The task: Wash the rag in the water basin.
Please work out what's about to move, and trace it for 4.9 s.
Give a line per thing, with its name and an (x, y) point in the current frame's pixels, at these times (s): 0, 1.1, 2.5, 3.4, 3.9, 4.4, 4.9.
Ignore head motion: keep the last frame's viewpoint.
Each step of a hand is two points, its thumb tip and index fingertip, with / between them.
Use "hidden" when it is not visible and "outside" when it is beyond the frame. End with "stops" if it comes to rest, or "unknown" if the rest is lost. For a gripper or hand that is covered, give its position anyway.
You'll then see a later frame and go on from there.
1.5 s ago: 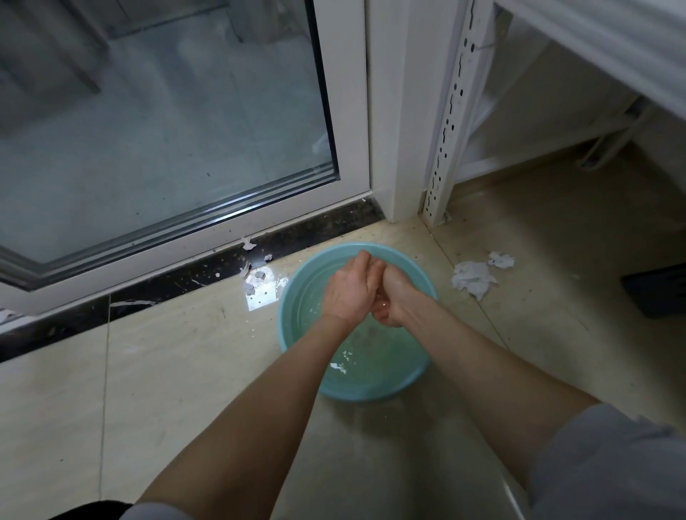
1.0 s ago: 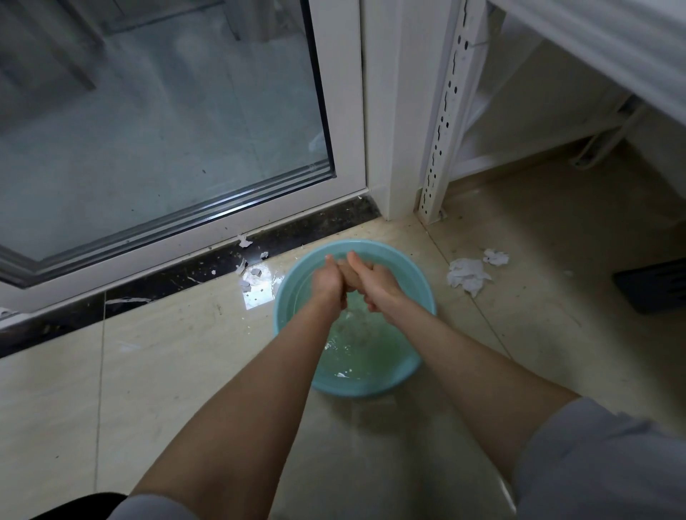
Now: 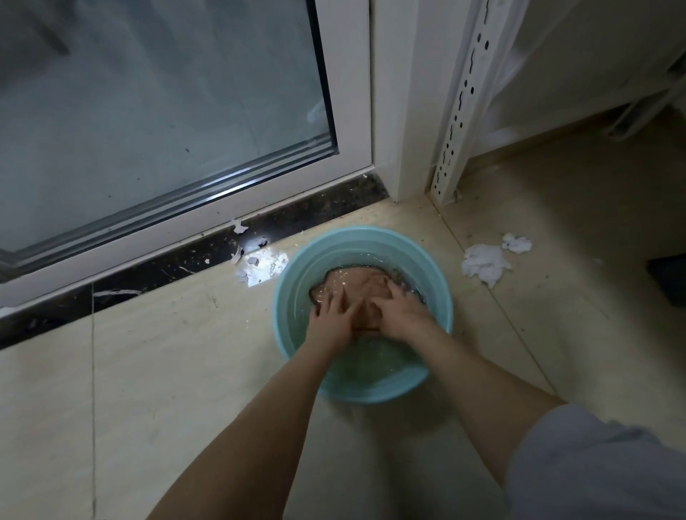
brown rag with dark trim: (357, 293) (367, 276) (357, 289) (380, 264) (369, 290) (387, 288) (390, 198)
left hand: (350, 322)/(357, 294) (358, 284)/(372, 260) (352, 269)/(363, 284) (369, 233)/(374, 256) (366, 270)/(371, 279) (367, 255)/(350, 271) (375, 179)/(380, 177)
right hand: (375, 322)/(369, 293) (405, 261)/(391, 284) (356, 256)/(358, 295) (381, 244)/(385, 266) (385, 254)/(384, 282) (386, 278)/(386, 289) (416, 221)/(408, 207)

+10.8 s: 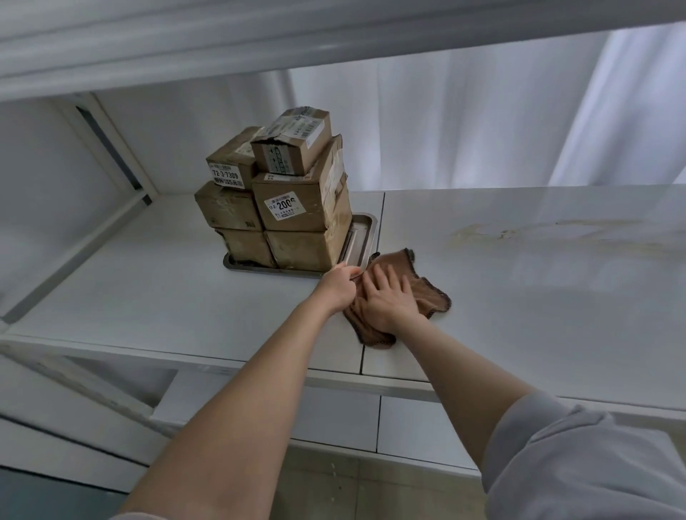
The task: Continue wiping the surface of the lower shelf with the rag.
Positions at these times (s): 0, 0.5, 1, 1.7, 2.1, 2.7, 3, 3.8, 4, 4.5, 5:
brown rag with dark trim: (394, 296) (464, 346) (556, 333) outside outside (495, 297) (410, 290) (587, 281) (506, 279) (470, 277) outside
left hand: (349, 278)/(358, 267) (433, 283)/(437, 269) (473, 295)/(472, 272) outside outside (502, 304)/(480, 273) (412, 292)/(392, 270) (571, 298)/(575, 272) (498, 293)/(488, 266) (470, 292)/(455, 265) outside
right hand: (356, 292)/(365, 267) (438, 342)/(439, 308) (510, 320)/(533, 291) outside outside (499, 293)/(491, 272) (413, 289)/(403, 269) (599, 278)/(588, 263) (518, 278)/(514, 264) (486, 286)/(481, 262) outside

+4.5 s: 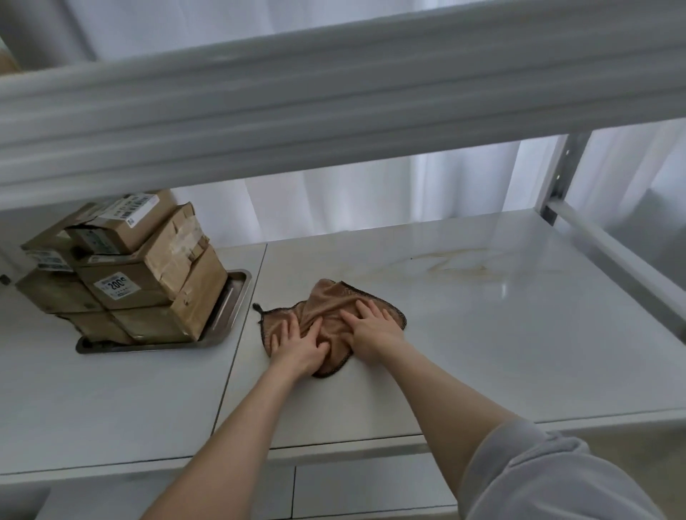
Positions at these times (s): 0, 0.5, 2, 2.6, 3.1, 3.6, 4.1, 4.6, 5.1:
brown rag with dark trim: (329, 324) (527, 302) (517, 270) (407, 287) (542, 277) (407, 284) (488, 254) (416, 250) (444, 249)
left hand: (328, 339)/(318, 313) (541, 323)/(515, 294) (516, 283)/(503, 264) (410, 294)/(390, 284) (555, 294)/(548, 275) (424, 295)/(387, 280) (523, 257)/(494, 237) (443, 256)/(423, 238) (473, 249)/(449, 229)
right hand: (341, 332)/(340, 307) (543, 305)/(538, 287) (529, 274)/(533, 258) (434, 297)/(419, 287) (558, 264)/(557, 268) (447, 297)/(428, 295) (556, 274)/(546, 270) (542, 274)/(532, 264) (568, 261)/(562, 245)

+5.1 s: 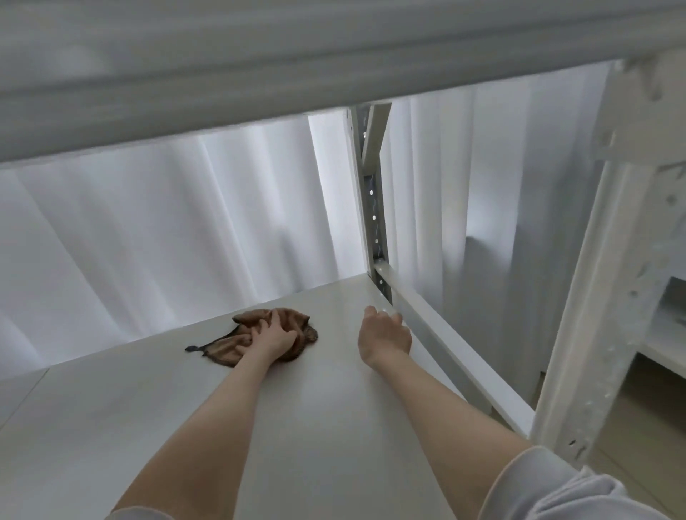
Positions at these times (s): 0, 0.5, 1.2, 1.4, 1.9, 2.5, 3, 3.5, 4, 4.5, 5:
brown rag with dark trim: (264, 336) (377, 335) (312, 368) (372, 377) (327, 400) (402, 411) (311, 470) outside outside (373, 473) (217, 465)
left hand: (293, 331)/(272, 311) (415, 329)/(396, 325) (365, 379)/(350, 346) (426, 405)/(398, 355) (369, 422)/(351, 377) (459, 429)/(447, 391) (345, 498)/(341, 444) outside outside (444, 514)/(413, 433) (272, 487)/(261, 426)
right hand: (372, 331)/(370, 313) (405, 309)/(400, 301) (396, 341)/(397, 344) (396, 340)/(403, 346) (393, 358)/(400, 361) (427, 359)/(419, 358) (349, 428)/(349, 416) outside outside/(241, 493) (414, 435)/(415, 412) (286, 429)/(296, 400)

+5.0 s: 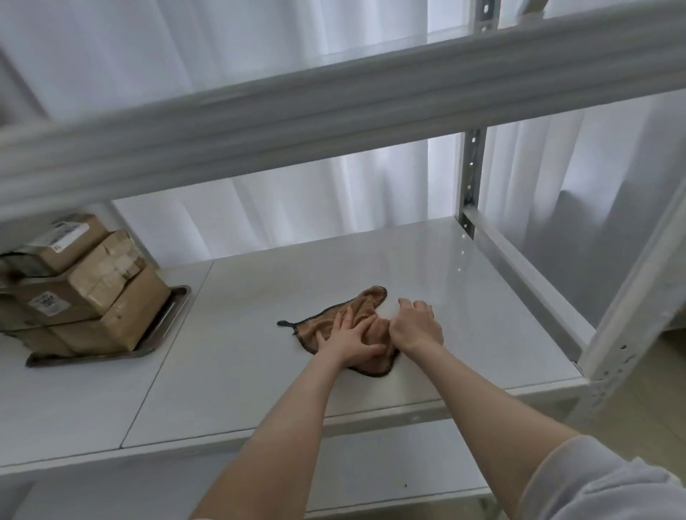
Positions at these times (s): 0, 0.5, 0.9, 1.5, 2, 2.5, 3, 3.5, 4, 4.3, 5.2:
brown rag with dark trim: (348, 330) (215, 325) (285, 298) (233, 304) (313, 273) (238, 275) (341, 254) (300, 289) (234, 326) (364, 301) (206, 371)
left hand: (386, 348)/(375, 314) (245, 324)/(225, 305) (313, 308)/(308, 284) (265, 308)/(252, 288) (333, 283)/(340, 268) (265, 275)/(257, 268) (359, 257)/(369, 251) (307, 302)/(321, 291) (279, 316)/(260, 301) (402, 316)/(396, 291) (243, 381)/(233, 351)
right hand: (399, 315)/(402, 300) (303, 299)/(307, 287) (354, 308)/(363, 296) (338, 297)/(349, 285) (348, 290)/(357, 277) (344, 283)/(356, 267) (375, 267)/(379, 258) (331, 277)/(341, 268) (355, 306)/(357, 303) (439, 316)/(443, 303) (285, 353)/(295, 344)

